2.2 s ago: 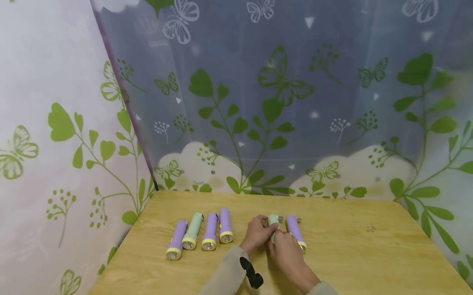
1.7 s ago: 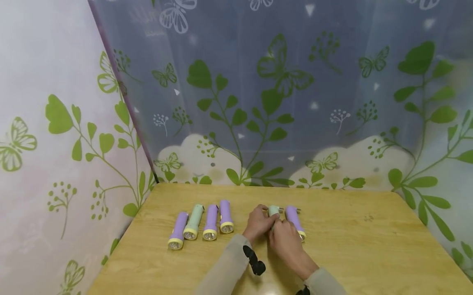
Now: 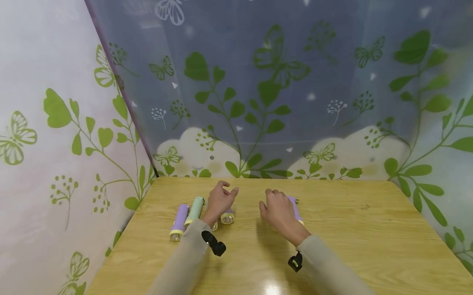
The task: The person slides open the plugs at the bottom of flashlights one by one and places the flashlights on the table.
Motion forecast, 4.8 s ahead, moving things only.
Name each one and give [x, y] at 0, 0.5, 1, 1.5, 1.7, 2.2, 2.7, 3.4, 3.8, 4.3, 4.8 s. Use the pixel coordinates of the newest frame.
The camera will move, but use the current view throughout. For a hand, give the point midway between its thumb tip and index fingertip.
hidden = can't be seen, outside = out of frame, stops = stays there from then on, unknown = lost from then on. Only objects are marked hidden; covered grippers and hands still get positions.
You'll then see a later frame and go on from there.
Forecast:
left hand: [235, 185] [213, 188] [204, 191] [197, 193] [196, 193] [194, 195] [195, 195] [196, 195] [199, 194] [202, 194] [206, 194]
right hand: [262, 197] [248, 194] [235, 197] [227, 200] [226, 203] [225, 207] [227, 209] [229, 209] [230, 208] [231, 204] [232, 204]

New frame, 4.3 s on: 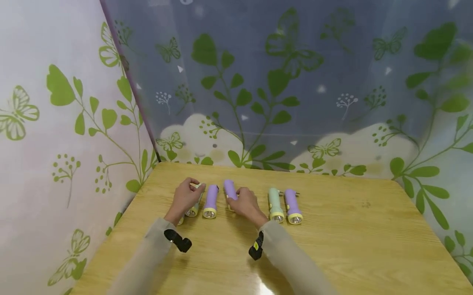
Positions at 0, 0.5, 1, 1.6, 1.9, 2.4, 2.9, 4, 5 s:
purple flashlight: [231, 194] [232, 195] [234, 193] [237, 192] [238, 192] [240, 190] [243, 191] [248, 193] [247, 194]
left hand: [204, 183] [207, 183] [216, 181] [222, 179] [224, 179] [230, 177] [233, 175] [241, 175] [241, 177]
right hand: [231, 195] [233, 194] [235, 194] [237, 192] [238, 192] [241, 191] [244, 194] [248, 196] [245, 199]

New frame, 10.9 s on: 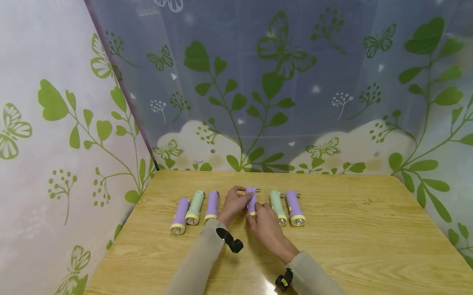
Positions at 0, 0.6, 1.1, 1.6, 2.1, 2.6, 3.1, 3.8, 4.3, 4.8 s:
left hand: [249, 190] [251, 192] [252, 193] [253, 194] [253, 194] [252, 192] [245, 186] [206, 187] [185, 193] [174, 200]
right hand: [250, 209] [252, 213] [254, 214] [254, 213] [255, 214] [256, 209] [255, 198] [234, 194] [219, 200] [213, 207]

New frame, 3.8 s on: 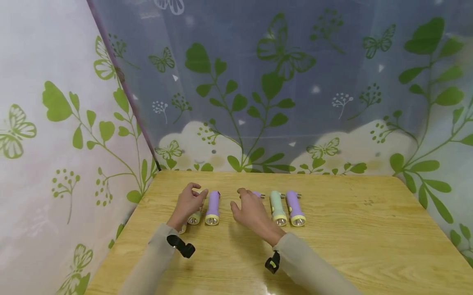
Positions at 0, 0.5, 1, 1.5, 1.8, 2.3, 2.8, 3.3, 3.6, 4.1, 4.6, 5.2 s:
purple flashlight: [213, 207] [213, 207] [213, 206] [214, 206] [215, 206] [215, 206] [220, 201] [226, 196] [229, 195] [232, 195] [237, 196] [238, 196]
left hand: [206, 187] [186, 193] [175, 200] [176, 203] [175, 204] [176, 202] [182, 194] [202, 187] [210, 183] [223, 179] [229, 179] [231, 179]
right hand: [235, 194] [220, 200] [214, 207] [213, 210] [214, 210] [218, 208] [222, 200] [228, 196] [230, 197] [234, 197] [238, 200] [240, 199]

